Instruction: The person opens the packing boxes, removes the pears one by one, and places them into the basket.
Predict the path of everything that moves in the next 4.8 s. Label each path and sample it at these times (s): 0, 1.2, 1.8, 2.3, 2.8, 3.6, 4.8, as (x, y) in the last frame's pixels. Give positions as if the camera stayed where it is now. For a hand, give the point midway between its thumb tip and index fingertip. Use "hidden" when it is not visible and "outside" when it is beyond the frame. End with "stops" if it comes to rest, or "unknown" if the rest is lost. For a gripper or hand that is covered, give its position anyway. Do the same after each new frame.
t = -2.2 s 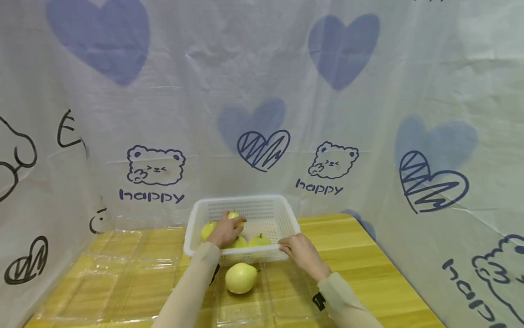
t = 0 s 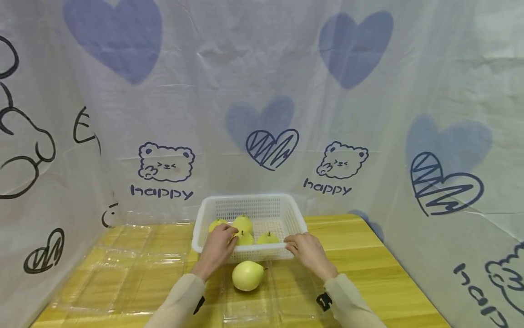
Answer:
yellow pear: (248, 275) (248, 275) (245, 278) (245, 278) (246, 276) (251, 266) (282, 225)
left hand: (238, 231) (205, 230) (201, 230) stops
right hand: (282, 240) (256, 262) (244, 270) (242, 275) (244, 273) (248, 263) (275, 220)

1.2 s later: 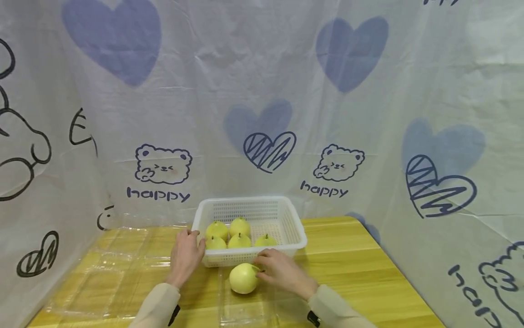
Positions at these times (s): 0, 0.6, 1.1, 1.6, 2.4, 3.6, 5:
yellow pear: (244, 278) (242, 281) (242, 281) (243, 278) (248, 268) (280, 227) (281, 230)
right hand: (253, 264) (241, 273) (239, 277) (241, 275) (245, 265) (272, 222) (274, 228)

